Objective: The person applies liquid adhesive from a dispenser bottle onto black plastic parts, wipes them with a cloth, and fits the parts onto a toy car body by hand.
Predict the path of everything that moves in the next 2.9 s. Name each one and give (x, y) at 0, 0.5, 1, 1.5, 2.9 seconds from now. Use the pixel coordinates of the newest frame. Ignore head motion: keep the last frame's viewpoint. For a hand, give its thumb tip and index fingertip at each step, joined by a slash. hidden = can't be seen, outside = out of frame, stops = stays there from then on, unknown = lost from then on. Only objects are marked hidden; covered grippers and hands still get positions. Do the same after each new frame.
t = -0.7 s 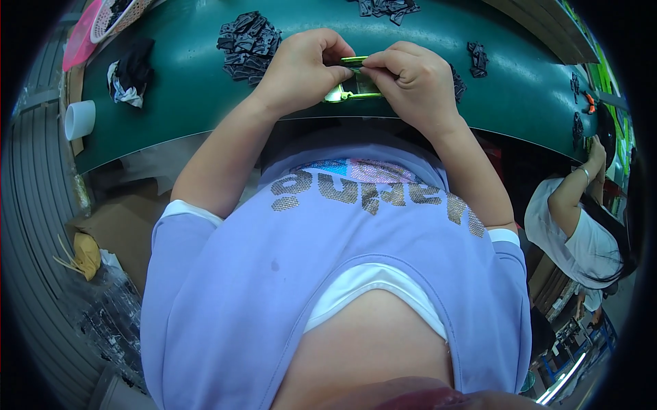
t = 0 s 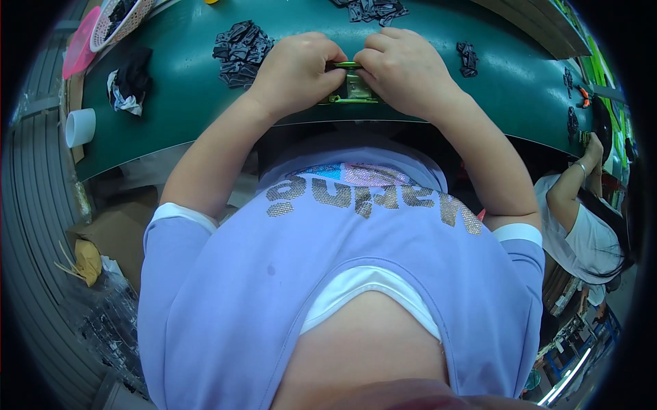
green toy car body: (350, 83) (355, 80) (361, 69) (362, 65) (378, 125)
left hand: (340, 69)/(338, 61) (348, 84)/(348, 58) (365, 88)/(360, 71) (334, 42)/(342, 33) (354, 73)/(365, 78)
right hand: (367, 66)/(373, 64) (368, 65)/(375, 59) (400, 37)/(399, 62) (387, 50)/(387, 47) (374, 90)/(369, 83)

